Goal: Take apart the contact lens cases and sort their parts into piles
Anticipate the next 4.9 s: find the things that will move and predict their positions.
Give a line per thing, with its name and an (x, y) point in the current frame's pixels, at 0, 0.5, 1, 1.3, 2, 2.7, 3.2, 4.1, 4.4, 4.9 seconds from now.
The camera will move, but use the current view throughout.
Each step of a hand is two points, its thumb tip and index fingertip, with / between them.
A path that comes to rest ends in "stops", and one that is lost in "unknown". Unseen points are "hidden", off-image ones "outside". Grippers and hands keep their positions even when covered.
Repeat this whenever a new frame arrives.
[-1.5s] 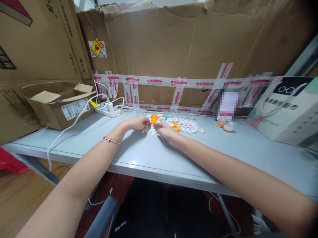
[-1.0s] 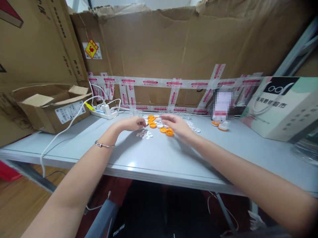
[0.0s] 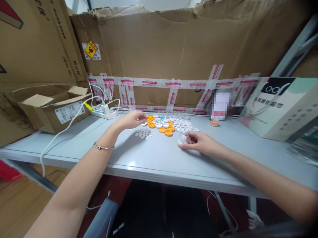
orange lens case base: (183, 141) (167, 138) (167, 141) (168, 141) (168, 145) stops
clear plastic cap: (183, 138) (168, 135) (167, 138) (169, 138) (170, 139) (172, 135) (194, 112) hidden hidden hidden
left hand: (146, 121)/(146, 121) (159, 131)/(159, 129) (174, 148)/(168, 141) (174, 150)/(167, 144) (173, 151)/(167, 148) (173, 152)/(168, 146) (173, 152)/(167, 145) (173, 151)/(170, 144) (173, 151)/(170, 146) (174, 151)/(167, 149)
right hand: (181, 145)/(188, 144) (164, 144)/(168, 137) (170, 146)/(168, 137) (165, 144)/(170, 137) (168, 143)/(167, 139) (166, 139)/(169, 136) (195, 115)/(197, 112) (181, 121)/(182, 122) (171, 145)/(169, 141) (171, 137)/(171, 139)

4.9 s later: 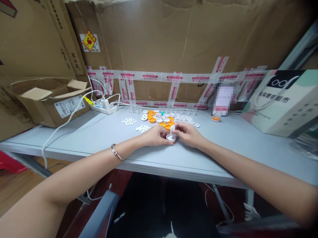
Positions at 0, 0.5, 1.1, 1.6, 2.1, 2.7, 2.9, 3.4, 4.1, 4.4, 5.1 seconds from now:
small white lens holder: (173, 129) (173, 125) (171, 122) (172, 127) (172, 128) (187, 117) (190, 120) hidden hidden hidden hidden
small white lens holder: hidden hidden hidden hidden hidden (171, 136) (171, 136) (173, 126) stops
left hand: (174, 145)/(167, 143) (175, 141)/(174, 133) (173, 125)/(171, 126) (172, 128)/(174, 128) (168, 129)/(169, 130) (168, 125)/(172, 126) (168, 125)/(172, 126) (169, 126)/(172, 127) (171, 129)/(171, 127) (171, 127)/(173, 124) (169, 126)/(170, 124)
right hand: (172, 131)/(172, 133) (172, 128)/(175, 130) (174, 125)/(171, 128) (174, 124)/(172, 125) (174, 125)/(175, 128) (184, 115)/(185, 118) (187, 119)/(191, 120) (173, 128)/(170, 128) (173, 128)/(169, 129) (175, 123)/(172, 127) (173, 121)/(173, 127)

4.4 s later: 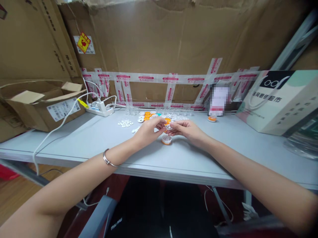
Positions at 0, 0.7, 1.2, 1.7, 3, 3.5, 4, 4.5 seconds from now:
small white lens holder: (168, 126) (169, 127) (183, 122) hidden hidden hidden hidden hidden
white round case insert: (167, 139) (167, 139) (167, 139) (167, 139) (167, 136) (168, 120) (158, 118) hidden
left hand: (166, 129)/(168, 126) (165, 127)/(165, 126) (165, 129)/(165, 125) (168, 129)/(168, 126) (166, 144)/(165, 140) stops
right hand: (170, 124)/(167, 129) (169, 123)/(169, 129) (183, 120)/(185, 121) (168, 126)/(167, 125) (167, 141)/(168, 138) (165, 122)/(167, 120) (156, 120)/(158, 116) (169, 143)/(167, 136)

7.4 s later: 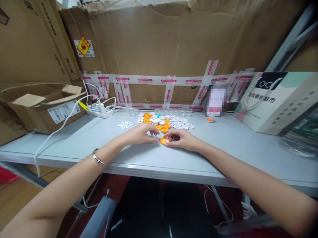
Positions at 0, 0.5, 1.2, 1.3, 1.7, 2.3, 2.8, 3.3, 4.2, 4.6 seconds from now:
left hand: (159, 141)/(159, 135) (165, 144)/(161, 141) (163, 143)/(159, 140) (163, 143)/(159, 140) (164, 144)/(160, 141) stops

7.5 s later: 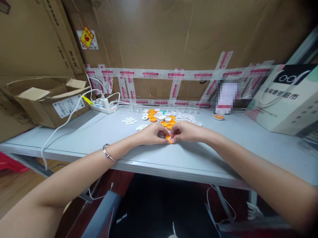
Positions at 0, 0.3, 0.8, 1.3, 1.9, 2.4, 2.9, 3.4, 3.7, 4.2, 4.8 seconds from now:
left hand: (171, 143)/(170, 139) (171, 143)/(170, 140) (171, 142)/(172, 138) (167, 138)/(166, 133) (170, 138)/(170, 138) (170, 140)/(167, 138) (168, 140)/(166, 138) (145, 125)/(147, 127) (147, 126)/(147, 127) (172, 139)/(174, 140) (173, 137)/(168, 138)
right hand: (173, 142)/(172, 140) (172, 142)/(173, 140) (174, 143)/(171, 135) (176, 141)/(171, 131) (168, 145)/(171, 136) (167, 145)/(174, 136) (167, 145)/(174, 137) (168, 145)/(172, 136) (169, 144)/(170, 136) (172, 144)/(174, 139) (172, 145)/(175, 138)

